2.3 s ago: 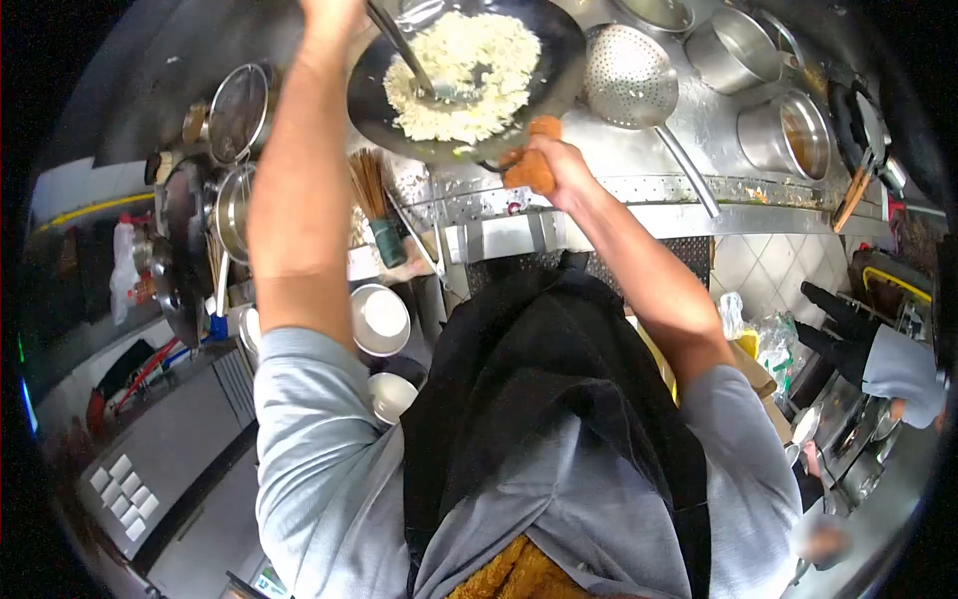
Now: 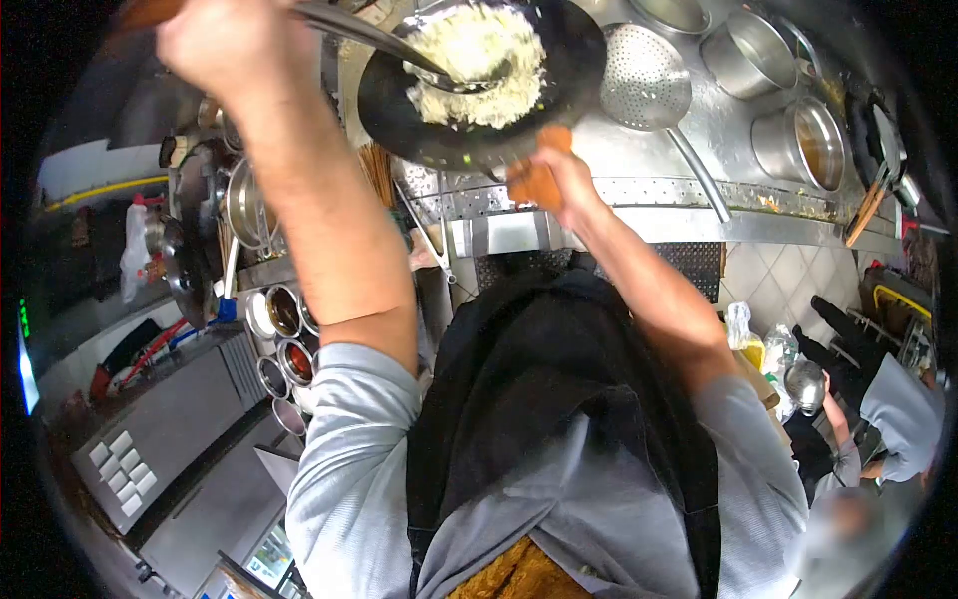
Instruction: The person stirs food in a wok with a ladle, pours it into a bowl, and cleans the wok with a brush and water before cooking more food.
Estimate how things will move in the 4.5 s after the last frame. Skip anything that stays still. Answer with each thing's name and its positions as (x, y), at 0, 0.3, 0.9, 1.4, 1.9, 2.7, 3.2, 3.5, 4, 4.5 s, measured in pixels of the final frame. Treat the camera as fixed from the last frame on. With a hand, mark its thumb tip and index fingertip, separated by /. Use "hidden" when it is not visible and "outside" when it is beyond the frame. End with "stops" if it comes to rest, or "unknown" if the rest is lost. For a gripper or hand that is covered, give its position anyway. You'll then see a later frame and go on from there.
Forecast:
black wok: (482, 78) (475, 56) (460, 51) (460, 51) (454, 58) (486, 114) (477, 94) (479, 104) (463, 52) (460, 51)
steel ladle with wooden handle: (359, 33) (396, 36) (406, 16) (418, 24) (339, 18) (303, 83) (389, 115) (406, 125) (429, 149) (420, 119)
orange cloth: (539, 172) (522, 147) (609, 243) (592, 236) (505, 151) (555, 244) (522, 186) (552, 230) (527, 161) (534, 174)
right hand: (537, 155)/(525, 157) (522, 122)/(514, 129) (624, 214)/(608, 221) (611, 201)/(590, 211) (502, 126)/(490, 131) (546, 213)/(534, 206) (522, 176)/(511, 175) (542, 199)/(529, 195) (536, 123)/(515, 140) (550, 131)/(527, 157)

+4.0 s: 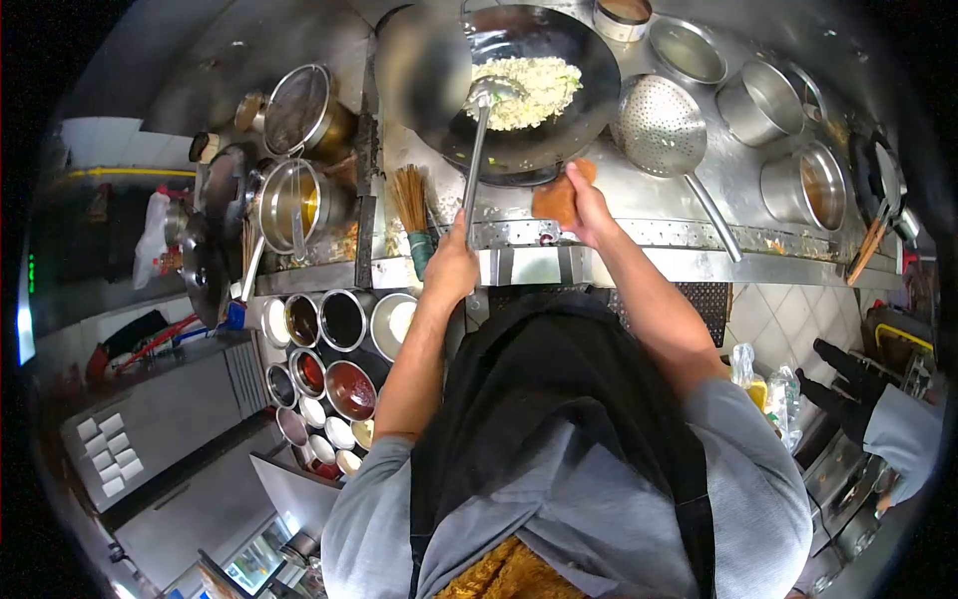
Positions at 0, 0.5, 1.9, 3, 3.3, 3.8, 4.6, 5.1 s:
black wok: (512, 90) (507, 88) (513, 121) (516, 141) (527, 131) (540, 154) (635, 294) (678, 453)
steel ladle with wooden handle: (473, 177) (466, 148) (461, 241) (424, 238) (419, 250) (494, 266) (750, 409) (762, 517)
orange cloth: (560, 196) (566, 209) (539, 208) (572, 249) (583, 288) (607, 279) (750, 227) (738, 317)
left hand: (468, 247)/(455, 209) (463, 195)/(455, 177) (436, 305)/(433, 264) (398, 316)/(393, 276) (419, 308)/(418, 270) (478, 319)/(484, 297) (786, 421)/(745, 402) (802, 484)/(765, 499)
right hand: (571, 162)/(550, 177) (583, 171)/(559, 193) (539, 194)/(530, 198) (570, 224)/(561, 218) (579, 264)/(580, 241) (605, 265)/(599, 249) (739, 229)/(716, 233) (731, 325)/(713, 332)

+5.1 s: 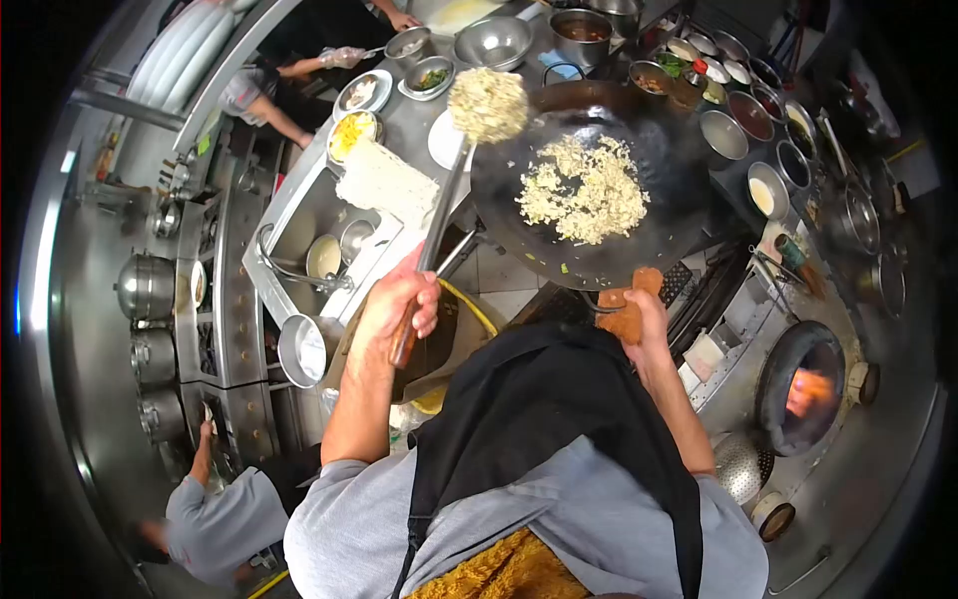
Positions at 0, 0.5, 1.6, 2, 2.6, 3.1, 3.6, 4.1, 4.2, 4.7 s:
black wok: (593, 186) (617, 237) (572, 274) (553, 284) (567, 287) (544, 298) (525, 266) (546, 280) (554, 284) (558, 286)
steel ladle with wooden handle: (443, 214) (429, 195) (462, 298) (502, 333) (463, 320) (492, 321) (379, 251) (394, 194) stops
orange cloth: (626, 307) (625, 348) (572, 370) (557, 361) (567, 365) (555, 375) (539, 366) (555, 373) (561, 378) (565, 382)
left hand: (438, 274)/(445, 235) (436, 243)/(418, 211) (429, 356)/(434, 318) (482, 349)/(496, 335) (443, 340)/(456, 327) (467, 338)/(487, 321) (376, 289)/(380, 255) (400, 222)/(396, 198) (401, 223)/(397, 198) (401, 232)/(388, 201)
right hand: (635, 292)/(628, 280) (627, 324)/(619, 318) (572, 357)/(563, 352) (560, 355)/(562, 349) (570, 355)/(566, 352) (559, 360)/(554, 357) (540, 348)/(542, 343) (560, 356)/(559, 352) (564, 360)/(564, 355) (568, 365)/(568, 359)

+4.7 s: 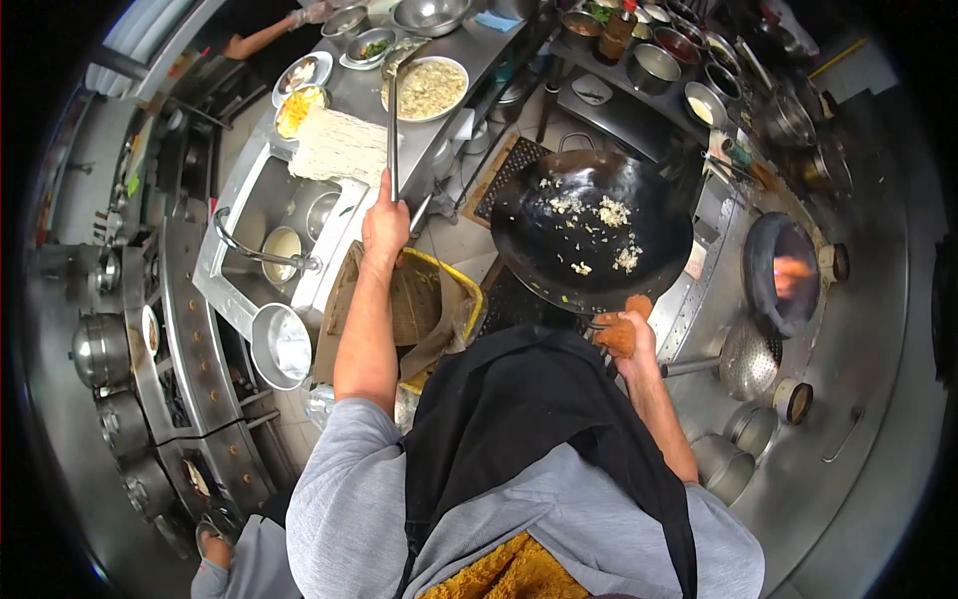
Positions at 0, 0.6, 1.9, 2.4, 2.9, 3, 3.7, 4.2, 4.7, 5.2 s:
black wok: (591, 231) (570, 149) (498, 16) outside outside outside outside outside outside outside
steel ladle with wooden handle: (392, 150) (464, 223) (444, 53) (435, 74) (437, 107) (424, 81) (404, 74) (410, 111) (365, 131) (355, 130)
orange cloth: (620, 329) (596, 258) (574, 58) (556, 45) (542, 51) (541, 51) (540, 48) (533, 44) (535, 45) (569, 46)
left hand: (401, 200)/(381, 165) (458, 295)/(443, 256) (448, 110)/(434, 78) (429, 146)/(417, 108) (432, 177)/(420, 140) (426, 145)/(412, 110) (417, 144)/(397, 115) (407, 180)/(392, 148) (350, 205)/(346, 169) (342, 198)/(338, 161)
right hand: (622, 310)/(615, 306) (598, 233)/(594, 231) (567, 42)/(563, 37) (549, 30)/(546, 22) (535, 35)/(536, 25) (533, 35)/(535, 25) (534, 32)/(534, 21) (527, 28)/(528, 16) (529, 26)/(533, 16) (565, 28)/(570, 19)

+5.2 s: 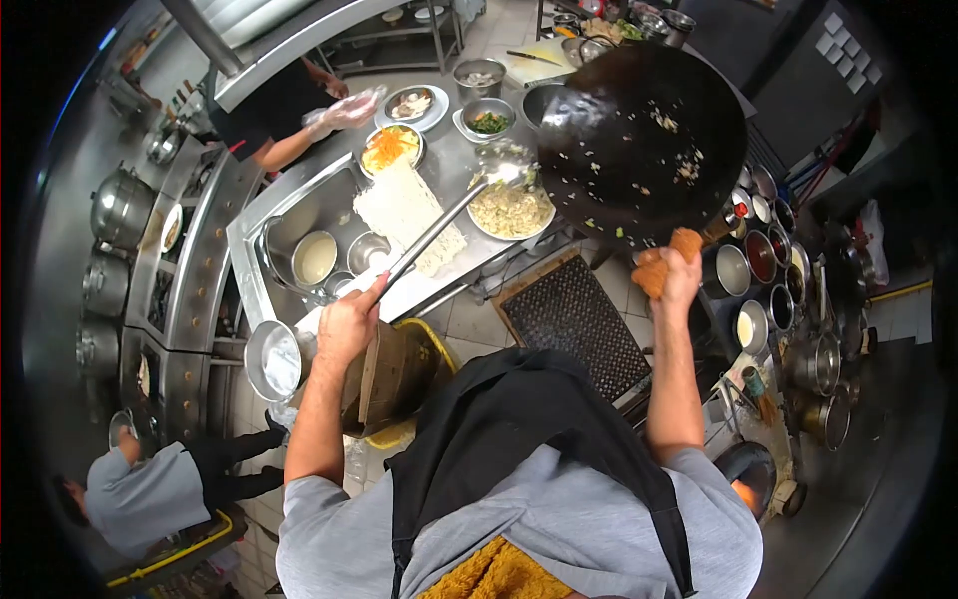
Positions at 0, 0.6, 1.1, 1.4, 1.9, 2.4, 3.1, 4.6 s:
black wok: (642, 144) (723, 444) (718, 459) (720, 464) (723, 472) stops
steel ladle with wooden handle: (424, 243) (663, 300) (802, 355) (786, 437) (726, 545) (699, 564) (634, 585) (767, 441)
orange cloth: (659, 265) (675, 488) (685, 460) (707, 444) (603, 449) (519, 455) (478, 445) (630, 423)
left hand: (382, 302)/(394, 269) (589, 298)/(602, 281) (739, 337)/(758, 330) (747, 387)/(762, 390) (732, 523)/(727, 529) (703, 545)/(700, 548) (636, 574)/(637, 571) (738, 395)/(754, 406)
right hand: (666, 246)/(677, 234) (698, 468)/(692, 460) (701, 466)/(699, 459) (719, 454)/(713, 449) (606, 477)/(601, 466) (515, 484)/(518, 475) (473, 474)/(480, 464) (620, 427)/(609, 448)

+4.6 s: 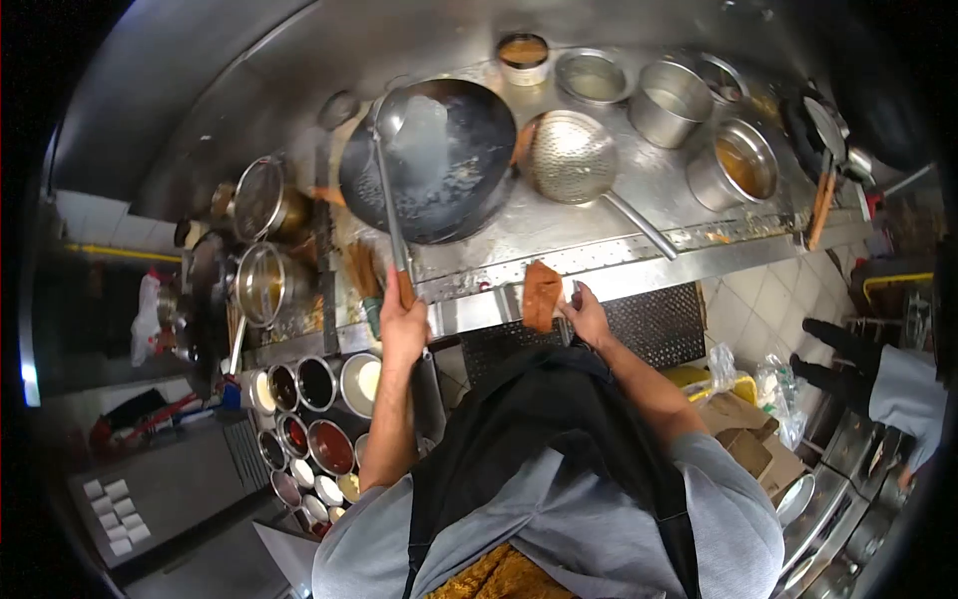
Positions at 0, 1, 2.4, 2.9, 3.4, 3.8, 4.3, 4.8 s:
steel ladle with wooden handle: (389, 202) (617, 109) (363, 226) (362, 240) (370, 215) (388, 233) (386, 239) (380, 229)
bamboo wok brush with green handle: (365, 285) (365, 285) (447, 180) (451, 157) (448, 125) (440, 172) (434, 161) (448, 137)
left hand: (421, 299)/(393, 262) (608, 127)/(608, 129) (364, 290)/(364, 262) (367, 280)/(370, 272) (388, 281)/(376, 254) (382, 291)/(396, 272) (378, 298)/(390, 284) (380, 295)/(385, 266)
right hand: (563, 303)/(578, 280) (690, 378)/(694, 376) (472, 243)/(476, 196) (460, 156)/(456, 134) (467, 141)/(460, 117) (453, 155)/(455, 137) (444, 158)/(443, 139) (465, 141)/(454, 123)

